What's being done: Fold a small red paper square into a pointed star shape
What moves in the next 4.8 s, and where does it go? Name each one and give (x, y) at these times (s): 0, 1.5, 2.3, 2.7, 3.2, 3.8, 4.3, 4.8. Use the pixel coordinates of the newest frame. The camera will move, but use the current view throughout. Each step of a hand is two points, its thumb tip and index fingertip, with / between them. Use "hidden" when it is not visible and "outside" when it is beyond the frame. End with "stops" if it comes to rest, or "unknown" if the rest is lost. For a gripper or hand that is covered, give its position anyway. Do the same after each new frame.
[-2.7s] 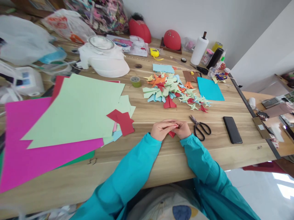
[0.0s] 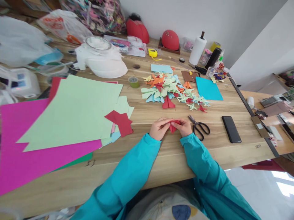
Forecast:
left hand: (171, 124)/(174, 120) (171, 122)/(170, 121) (173, 124)/(172, 122) (172, 123)/(172, 123) (170, 120)/(169, 121) (167, 123)/(169, 122) (167, 121)/(168, 121) (165, 119)/(167, 118)

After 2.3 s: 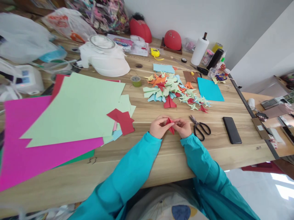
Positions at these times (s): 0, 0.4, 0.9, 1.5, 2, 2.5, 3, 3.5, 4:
left hand: (174, 124)/(173, 122) (173, 122)/(173, 122) (171, 120)/(170, 120) (168, 122)/(170, 121) (168, 120)/(169, 120) (167, 118)/(168, 118) (171, 121)/(169, 124) (167, 117)/(169, 121) (170, 119)/(167, 120)

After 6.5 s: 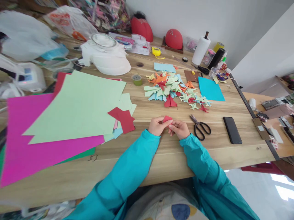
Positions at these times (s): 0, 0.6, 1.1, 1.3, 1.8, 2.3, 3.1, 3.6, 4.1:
small red folded paper: (167, 120) (167, 122) (167, 122) (166, 122) (167, 124) (168, 125) (172, 128) (174, 127) (176, 126)
left hand: (173, 122)/(171, 123) (170, 119)/(171, 121) (171, 118)/(172, 122) (171, 118)/(172, 122) (173, 120)/(175, 122) (172, 120)/(172, 123) (177, 126)/(176, 130) stops
right hand: (168, 126)/(169, 127) (166, 129)/(168, 130) (166, 128)/(170, 132) (165, 129)/(170, 134) (169, 124)/(166, 127) (167, 128)/(170, 136) (174, 120)/(175, 129) (176, 120)/(176, 126) (178, 118)/(178, 125)

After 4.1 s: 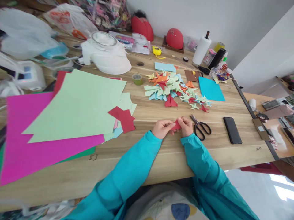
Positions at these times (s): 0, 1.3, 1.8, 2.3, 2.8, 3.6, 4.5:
left hand: (177, 124)/(176, 128) (177, 125)/(175, 129) (176, 125)/(173, 129) (175, 124)/(174, 129) (178, 127)/(175, 131) (178, 125)/(175, 131) (177, 126)/(174, 136)

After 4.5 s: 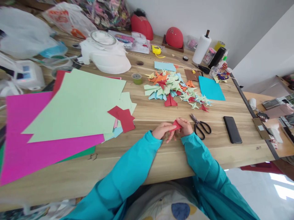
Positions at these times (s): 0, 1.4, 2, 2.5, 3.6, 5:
small red folded paper: (176, 126) (178, 119) (176, 122) (174, 121) (177, 123) (174, 121)
left hand: (177, 126)/(174, 136) (175, 122)/(173, 130) (173, 122)/(175, 118) (172, 120)/(172, 118) (176, 128)/(176, 119) (176, 122)/(175, 121)
right hand: (177, 119)/(177, 126) (184, 114)/(182, 120) (180, 116)/(177, 122) (180, 117)/(178, 117) (178, 117)/(179, 116) (176, 119)/(176, 117)

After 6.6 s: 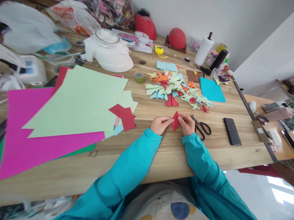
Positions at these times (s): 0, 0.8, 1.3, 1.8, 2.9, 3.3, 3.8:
small red folded paper: (175, 121) (175, 121) (175, 124) (175, 124) (171, 125) (170, 126) (169, 128)
left hand: (175, 121)/(175, 121) (175, 121)/(173, 117) (175, 122)/(172, 123) (176, 122)/(170, 124) (175, 122)/(172, 121) (173, 119)/(171, 124) (169, 116)/(169, 123)
right hand: (178, 118)/(178, 115) (177, 119)/(178, 119) (176, 120)/(177, 119) (176, 120)/(179, 117) (171, 124)/(173, 125) (171, 125)/(175, 128) (170, 125)/(172, 129)

